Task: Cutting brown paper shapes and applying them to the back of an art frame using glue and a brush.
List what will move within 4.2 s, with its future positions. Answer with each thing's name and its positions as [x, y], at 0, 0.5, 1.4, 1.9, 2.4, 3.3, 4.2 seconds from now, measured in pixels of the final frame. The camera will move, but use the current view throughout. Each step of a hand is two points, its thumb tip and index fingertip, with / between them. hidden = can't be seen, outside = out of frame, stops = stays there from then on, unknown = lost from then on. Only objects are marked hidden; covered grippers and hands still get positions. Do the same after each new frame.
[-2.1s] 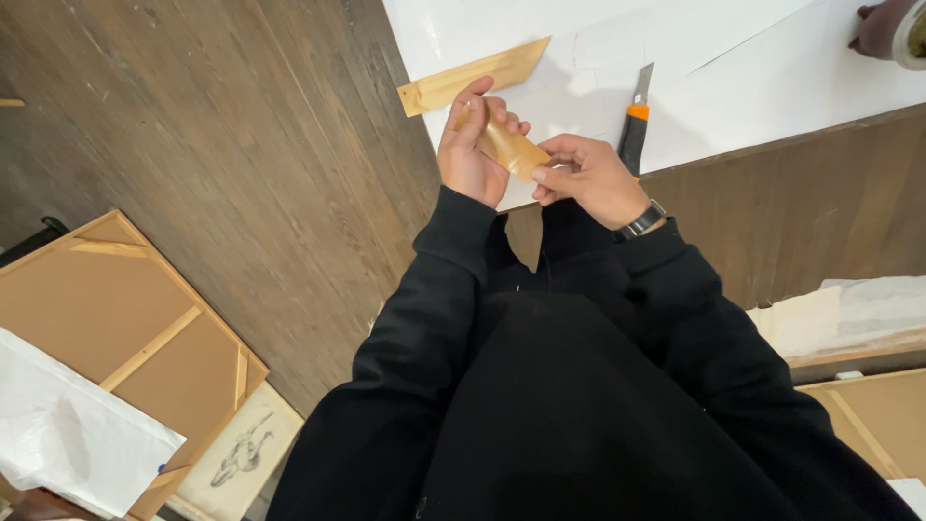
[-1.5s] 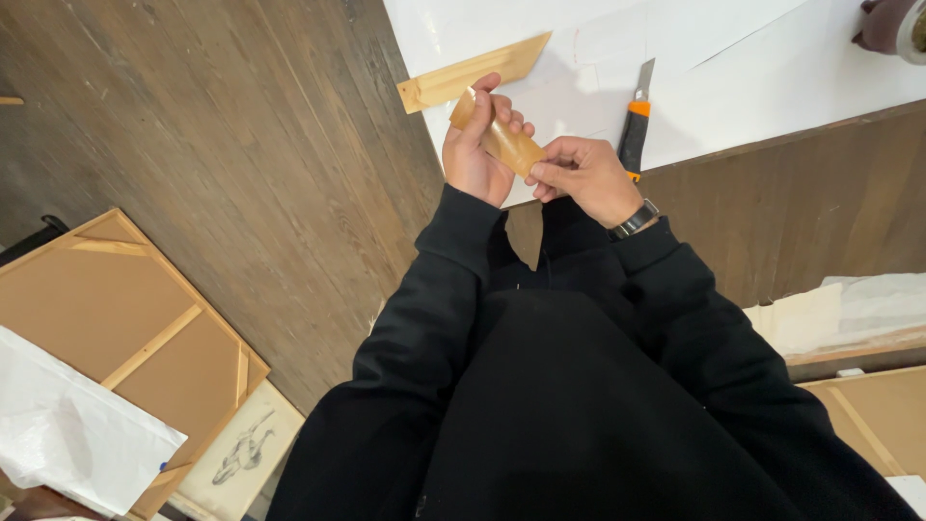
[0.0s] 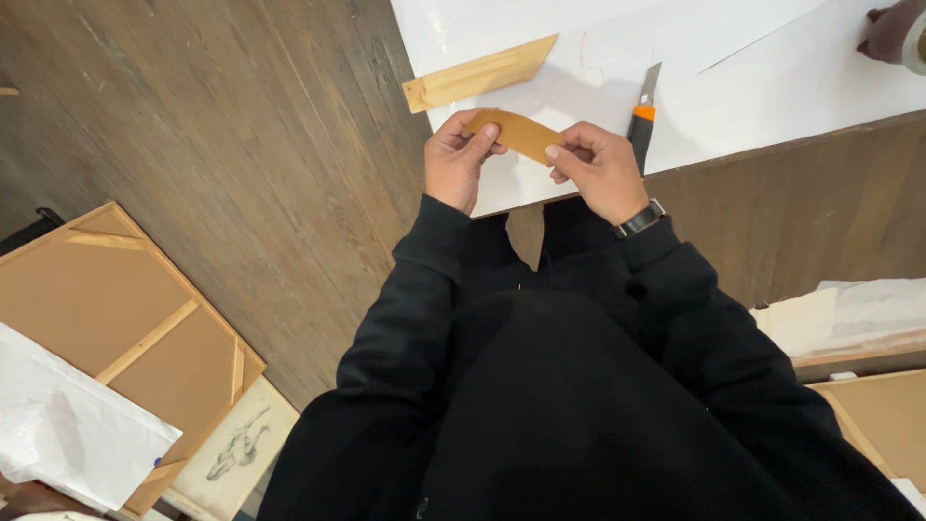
brown paper strips: [518, 133] [525, 142] [528, 146] [530, 139] [536, 141] [593, 99] [507, 80]
left hand: [494, 128]/[490, 108] [502, 134]/[502, 119] [505, 136]/[501, 124] [503, 137]/[493, 152] [514, 157]/[502, 123] [587, 98]/[579, 85] [488, 98]/[469, 83]
right hand: [553, 149]/[555, 150] [554, 142]/[560, 131] [555, 141]/[558, 133] [563, 130]/[561, 127] [564, 136]/[567, 130] [691, 56]/[686, 46] [538, 70]/[545, 72]

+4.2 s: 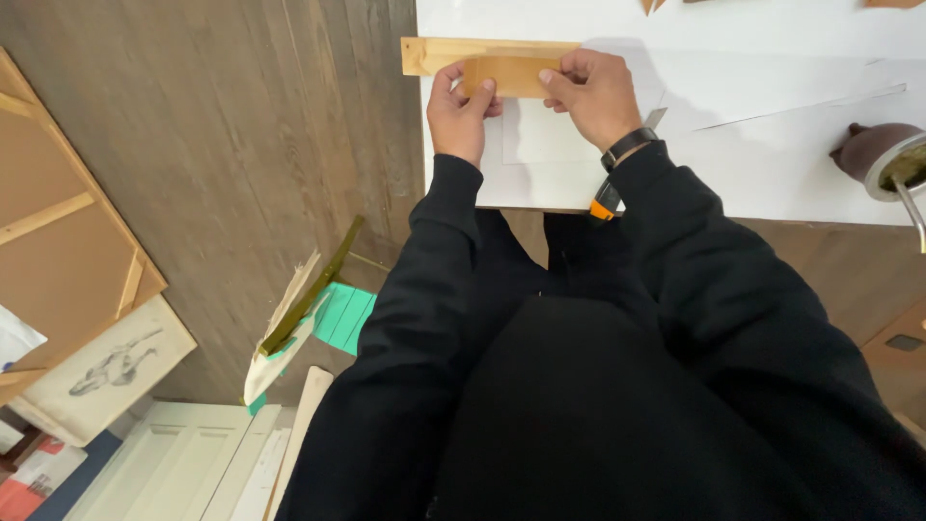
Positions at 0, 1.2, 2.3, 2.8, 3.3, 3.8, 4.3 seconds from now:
brown paper strips: [512, 77] [537, 129] [545, 141] [549, 136] [573, 142] [561, 140] [556, 138]
left hand: [487, 89]/[471, 66] [531, 106]/[545, 70] [518, 138]/[511, 121] [522, 126]/[532, 123] [540, 145]/[548, 142] [535, 158]/[539, 120] [526, 141]/[531, 125]
right hand: [547, 79]/[553, 83] [547, 127]/[551, 130] [556, 132]/[559, 132] [547, 146]/[545, 142] [596, 144]/[568, 132] [579, 143]/[582, 125] [574, 137]/[577, 125]

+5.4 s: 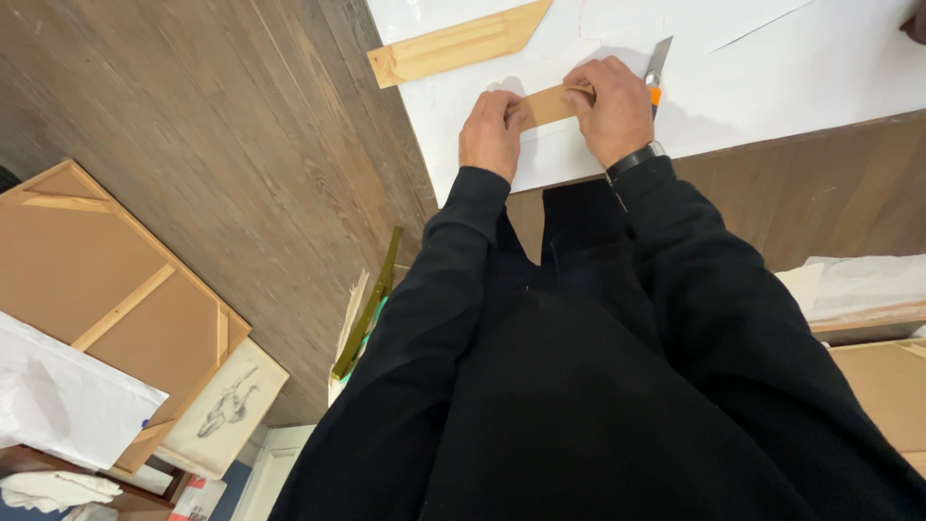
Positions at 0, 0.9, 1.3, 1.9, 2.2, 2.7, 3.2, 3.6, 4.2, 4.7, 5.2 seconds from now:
brown paper strips: [547, 107] [549, 106] [548, 105] [554, 105] [550, 107] [563, 102] [571, 100] stops
wooden slat with angled end: [459, 45] [459, 45] [459, 45] [459, 45] [458, 47] [482, 130] [495, 131] stops
left hand: [517, 116]/[516, 109] [517, 117]/[513, 107] [516, 117]/[514, 108] [514, 118]/[511, 106] [476, 74]/[484, 23] [493, 138]/[510, 115] [494, 134]/[522, 107] [502, 131]/[524, 103] stops
right hand: [572, 94]/[575, 87] [580, 98]/[577, 82] [583, 96]/[582, 95] [546, 167]/[560, 111] [557, 165]/[562, 109] [560, 171]/[555, 112] [570, 170]/[562, 115] [575, 163]/[574, 110] stops

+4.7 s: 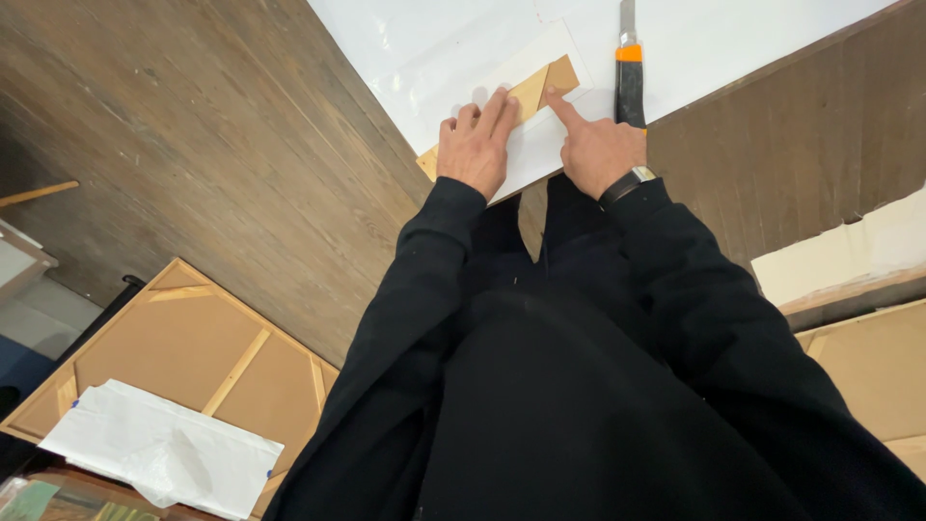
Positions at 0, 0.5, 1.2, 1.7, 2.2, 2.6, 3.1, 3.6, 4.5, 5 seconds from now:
brown paper strips: [557, 78] [557, 79] [550, 85] [540, 91] stops
wooden slat with angled end: [486, 127] [485, 127] [479, 130] [471, 145] [475, 144] [480, 137] stops
left hand: [497, 130]/[509, 96] [500, 127]/[509, 97] [487, 134]/[498, 81] [497, 151]/[504, 101] [500, 147]/[507, 101] [505, 139]/[513, 94] [508, 132]/[511, 90] stops
right hand: [580, 138]/[555, 90] [580, 140]/[555, 90] [582, 143]/[558, 97] [585, 139]/[557, 94] [585, 103]/[565, 78] [597, 89]/[564, 80] [594, 92]/[561, 81] [591, 96]/[560, 85] [560, 76]/[544, 71] [559, 77]/[547, 69]

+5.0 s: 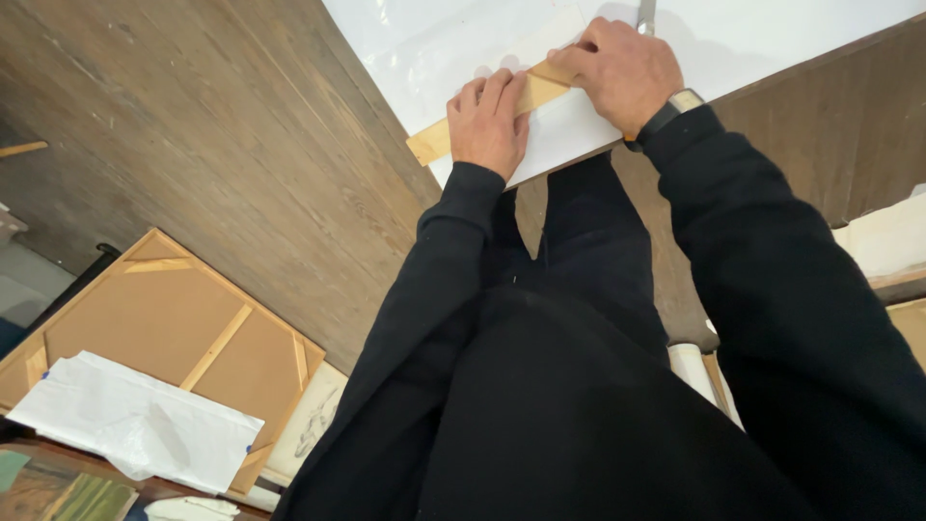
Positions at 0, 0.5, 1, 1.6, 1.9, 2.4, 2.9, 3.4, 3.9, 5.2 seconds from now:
brown paper strips: [548, 71] [547, 69] [560, 62] [560, 62] [560, 62] [560, 62] [560, 62] [560, 62] [560, 62] [568, 57]
wooden slat with angled end: [486, 117] [484, 115] [483, 117] [471, 102] [475, 106] [483, 113] stops
orange and black utility knife: [645, 25] [645, 25] [618, 89] [641, 77] [647, 60] [674, 41] [676, 49] [676, 48] [670, 51] [584, 103]
left hand: [520, 114]/[520, 72] [520, 111]/[518, 69] [520, 107]/[516, 67] [525, 90]/[522, 76] [532, 107]/[520, 94] [522, 112]/[520, 86] [524, 110]/[522, 87] [525, 109]/[522, 90] [531, 101]/[522, 90] [518, 91]/[546, 57]
right hand: [574, 61]/[562, 52] [573, 56]/[562, 51] [623, 65]/[630, 56] [647, 86]/[669, 77] [671, 51]/[676, 22] [697, 37]/[707, 6] [699, 42]/[707, 12] [699, 42]/[706, 11] [691, 43]/[695, 13] [612, 105]/[615, 81]

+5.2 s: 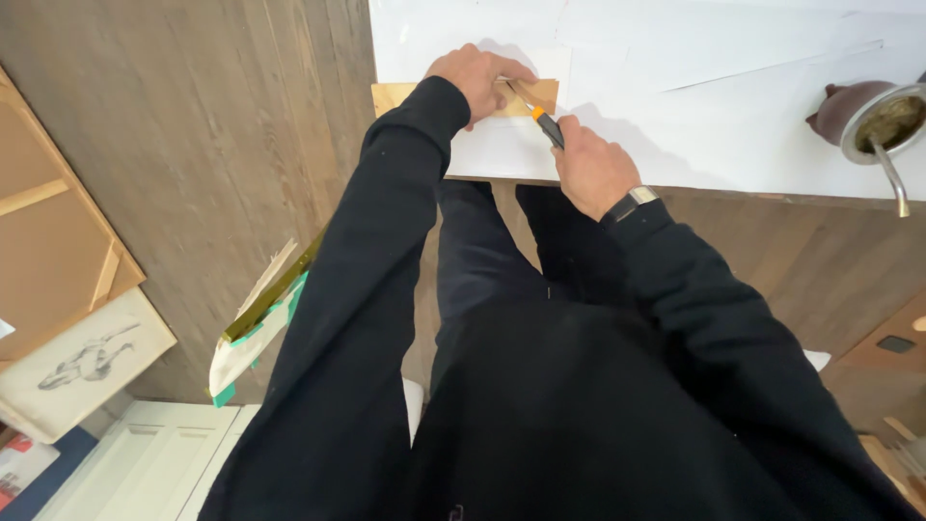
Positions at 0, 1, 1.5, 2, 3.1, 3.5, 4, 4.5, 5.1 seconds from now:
orange and black utility knife: [548, 126] [545, 124] [553, 136] [564, 145] [639, 148] [687, 115] stops
small brown paper cutout: hidden hidden hidden hidden [555, 77] [555, 77] [540, 1] outside outside
small brown paper cutout: hidden hidden hidden hidden [569, 87] [566, 85] [563, 29] [563, 16] [563, 16]
left hand: [490, 96]/[525, 82] [484, 98]/[526, 85] [481, 100]/[525, 88] [482, 98]/[526, 84] [487, 95]/[523, 82] [490, 91]/[525, 58] [496, 98]/[502, 63] [496, 95]/[496, 66] [500, 93]/[503, 78]
right hand: [559, 150]/[569, 132] [557, 149]/[570, 137] [564, 156]/[577, 146] [574, 165]/[587, 158] [640, 167]/[656, 147] [576, 124]/[575, 79] [582, 25]/outside [544, 92]/[545, 87] [668, 106]/[655, 87]

